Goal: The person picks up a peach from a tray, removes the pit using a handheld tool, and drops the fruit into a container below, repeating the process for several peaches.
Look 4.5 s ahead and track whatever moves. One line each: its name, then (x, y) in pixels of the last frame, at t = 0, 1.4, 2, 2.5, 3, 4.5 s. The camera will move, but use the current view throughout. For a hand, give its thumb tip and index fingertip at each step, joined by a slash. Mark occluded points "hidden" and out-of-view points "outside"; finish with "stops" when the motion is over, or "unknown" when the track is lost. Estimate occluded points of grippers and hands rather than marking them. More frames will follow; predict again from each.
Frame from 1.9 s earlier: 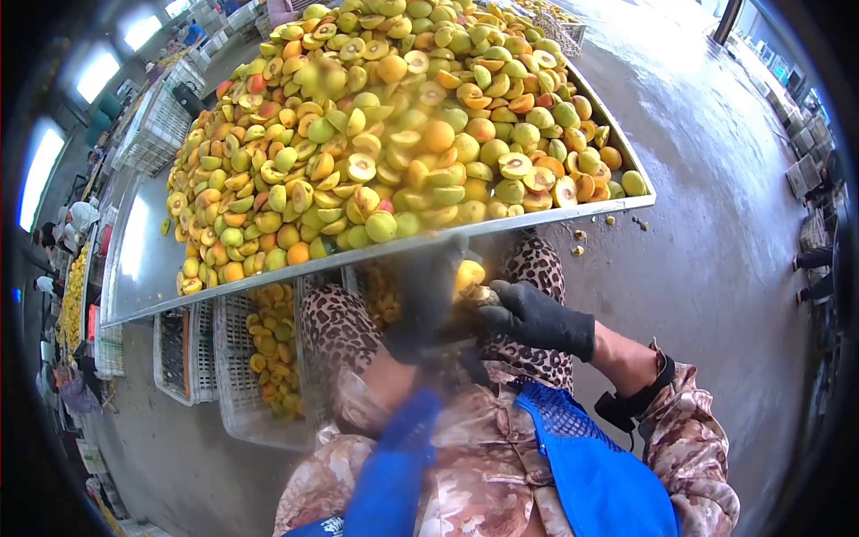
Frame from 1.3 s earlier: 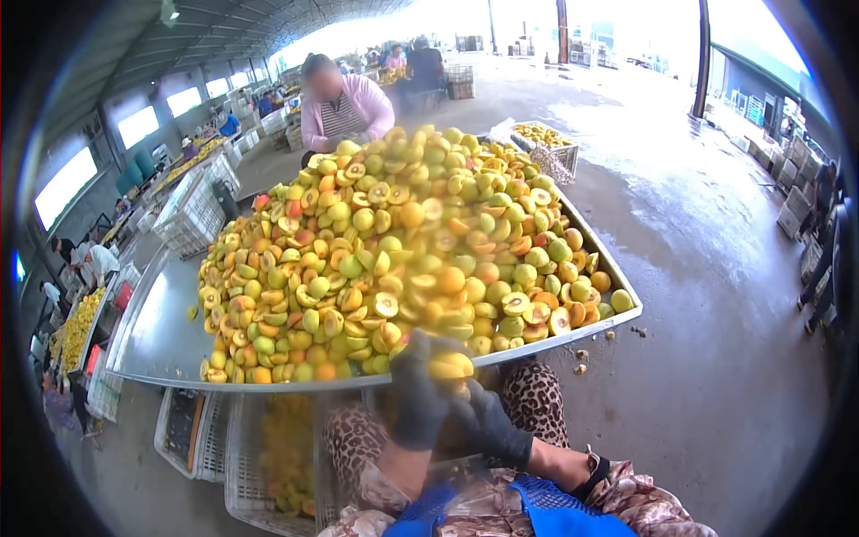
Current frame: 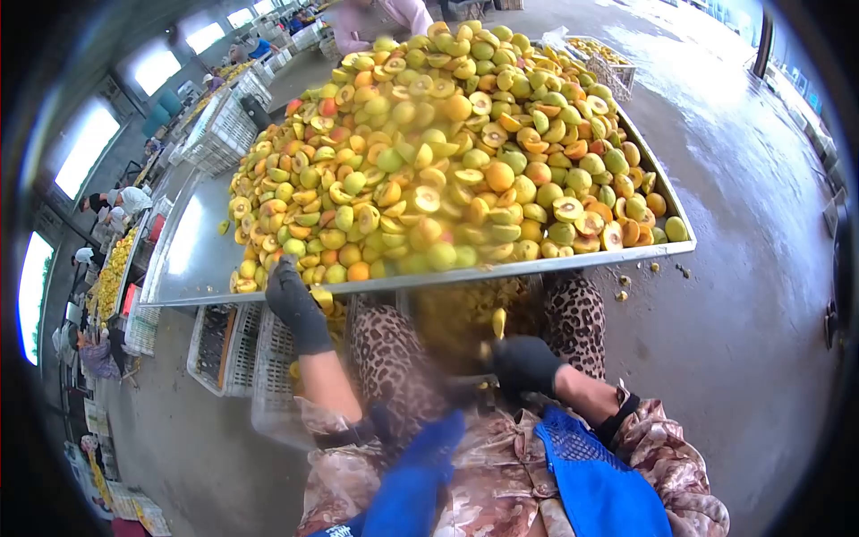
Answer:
pitting tool with wooden handle: (486, 353) (506, 287) (518, 297) (500, 308) hidden (480, 272)
yellow-green peach half: (427, 199) (494, 261) (507, 275) (508, 286) (527, 319) hidden
left hand: (279, 258)/(290, 254) (469, 237)/(498, 237) (479, 244)/(514, 259) (484, 255)/(506, 271) (495, 254)/(505, 289) (434, 229)/(466, 223)
right hand: (498, 376)/(497, 363) (488, 298)/(495, 274) (503, 311)/(511, 294) (485, 334)/(474, 316) (481, 330)/(471, 328) (468, 286)/(475, 279)

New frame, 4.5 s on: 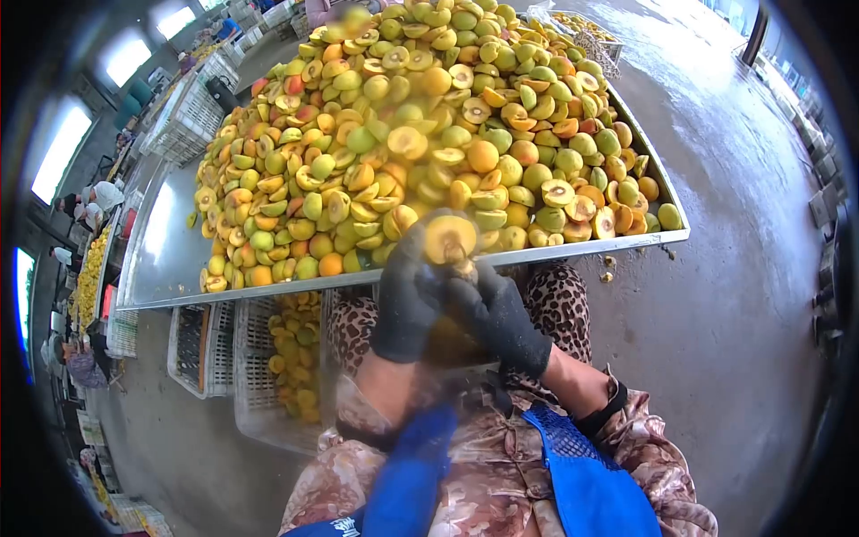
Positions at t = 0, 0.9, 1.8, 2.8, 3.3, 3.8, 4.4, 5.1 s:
pitting tool with wooden handle: (464, 270) (474, 286) (442, 333) (504, 289) (525, 263) (506, 253) (571, 258) (493, 294)
yellow peach half: (450, 239) (463, 267) (338, 287) hidden hidden hidden hidden hidden
yellow peach half: (407, 142) (407, 142) (407, 142) (427, 138) (438, 136) (501, 218) (561, 266) (437, 288)
left hand: (412, 228)/(448, 217) (425, 240)/(464, 243) (290, 258)/(337, 259) (437, 137)/(416, 119) (437, 147)/(436, 132) (462, 207)/(494, 202) (525, 240)/(552, 238) (432, 258)/(467, 243)
right hand: (451, 287)/(458, 277) (467, 305)/(465, 291) (462, 367)/(456, 359) (497, 308)/(506, 298) (515, 277)/(513, 266) (493, 267)/(492, 264) (544, 272)/(551, 251) (479, 308)/(478, 300)

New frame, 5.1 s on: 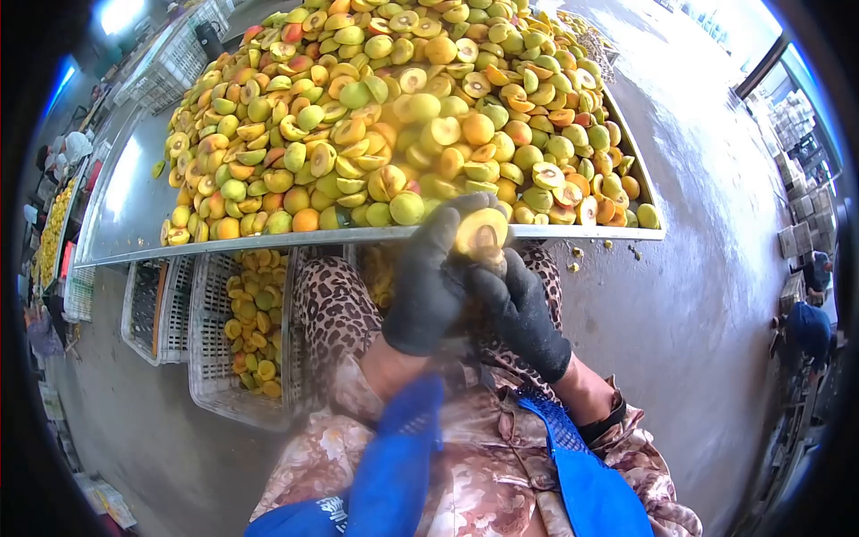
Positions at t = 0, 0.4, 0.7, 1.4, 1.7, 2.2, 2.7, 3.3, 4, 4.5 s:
pitting tool with wooden handle: (493, 260) (488, 286) (499, 320) (478, 321) (511, 297) (500, 257) (514, 280) (512, 290) (528, 294) (485, 291)
yellow peach half: (481, 232) (485, 257) (509, 295) hidden hidden hidden hidden hidden hidden hidden
orange peach half: hidden hidden hidden hidden (400, 152) (495, 228) (517, 253) (520, 276) (475, 265) (471, 259)
left hand: (446, 211)/(481, 202) (465, 226)/(497, 241) (518, 256)/(531, 294) (400, 183)/(406, 181) (393, 149)/(402, 136) (458, 204)/(489, 192) (483, 234)/(518, 215) (506, 254)/(511, 232) (421, 219)/(499, 227) (442, 248)/(463, 241)
right hand: (479, 272)/(475, 266) (473, 308)/(466, 290) (496, 328)/(483, 343) (477, 335)/(490, 324) (494, 319)/(490, 303) (484, 270)/(489, 233) (486, 297)/(499, 266) (484, 305)/(506, 265) (499, 316)/(508, 279) (468, 310)/(479, 271)

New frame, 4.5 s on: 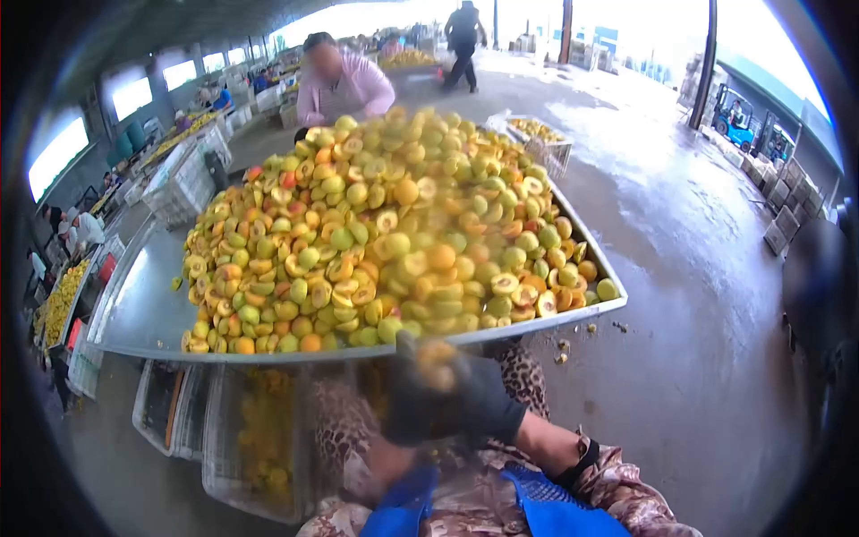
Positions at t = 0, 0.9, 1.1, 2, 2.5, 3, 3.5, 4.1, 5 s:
pitting tool with wooden handle: (442, 376) (451, 387) (460, 398) (452, 401) (435, 400) (418, 398) (449, 403) (444, 348) (449, 366)
orange peach half: (434, 357) (438, 370) (454, 378) (441, 386) (444, 366) (352, 341) hidden hidden hidden
yellow peach half: (415, 264) (415, 264) (415, 264) (415, 264) (415, 264) (415, 264) (415, 280) (415, 307) (435, 347)
left hand: (408, 349)/(429, 345) (416, 340)/(438, 355) (449, 351)/(454, 362) (416, 348)/(445, 368) (410, 326)/(434, 349) (308, 313)/(338, 322) (418, 257)/(406, 234) (389, 288)/(413, 287) (400, 314)/(420, 333)
right hand: (432, 392)/(434, 362) (442, 401)/(447, 388) (454, 410)/(448, 401) (444, 410)/(438, 402) (440, 398)/(429, 392) (410, 406)/(405, 395) (454, 411)/(457, 405) (436, 358)/(435, 341) (441, 380)/(455, 334)

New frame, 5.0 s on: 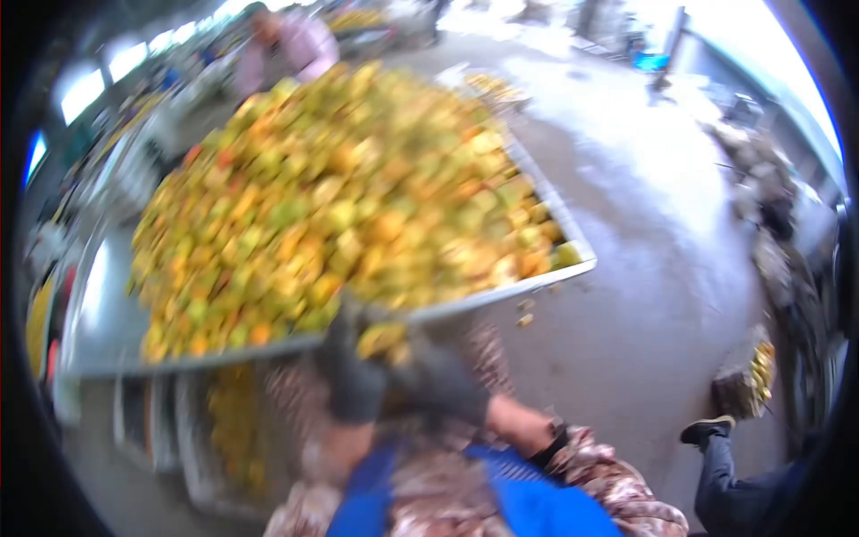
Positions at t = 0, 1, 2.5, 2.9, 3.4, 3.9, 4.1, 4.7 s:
pitting tool with wooden handle: (400, 354) (385, 391) (476, 312) (437, 347) (417, 368) (414, 377) (411, 377) hidden
yellow peach half: hidden hidden (395, 315) (417, 329) (411, 346) (414, 354) (423, 369) (438, 426)
left hand: (337, 305)/(363, 324) (324, 226)/(310, 198) (368, 305)/(387, 288) (388, 318)/(412, 297) (378, 330)/(393, 310) (354, 334)/(405, 322) (380, 333)/(416, 349) (413, 383)/(421, 388)
right hand: (393, 371)/(403, 318) (392, 397)/(397, 394) (457, 329)/(462, 317) (426, 363)/(427, 356) (406, 390)/(400, 360) (407, 391)/(389, 359) (406, 399)/(390, 368) (407, 421)/(377, 382)

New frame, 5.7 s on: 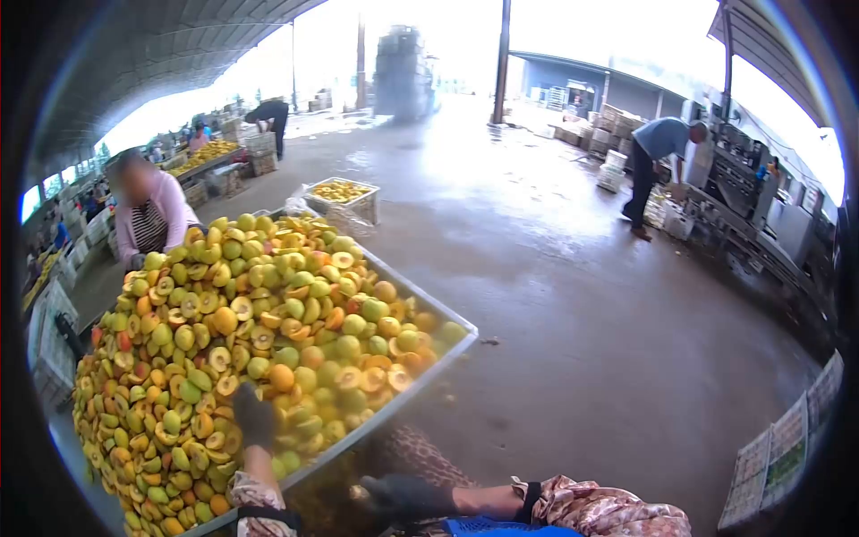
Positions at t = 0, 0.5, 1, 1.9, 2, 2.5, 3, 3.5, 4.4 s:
pitting tool with wooden handle: (358, 493) (351, 482) (343, 470) (333, 484) (331, 479) (336, 456) (330, 465) (338, 499) (331, 464)
yellow peach half: hidden hidden (304, 462) (310, 478) (307, 475) (315, 469) (296, 474) (296, 484) (303, 461)
left hand: (258, 400)/(251, 391) (322, 455)/(309, 435) (276, 466)/(290, 440) (266, 471)/(297, 459) (269, 472)/(293, 459) (286, 470)/(298, 454) (258, 472)/(289, 454) (250, 485)/(290, 458) (281, 474)/(282, 447)
right hand: (362, 507)/(367, 493) (308, 441)/(306, 429) (345, 483)/(339, 477) (332, 501)/(331, 486) (329, 504)/(325, 487) (324, 479)/(319, 455) (328, 490)/(332, 467) (342, 511)/(328, 483) (322, 488)/(321, 468)

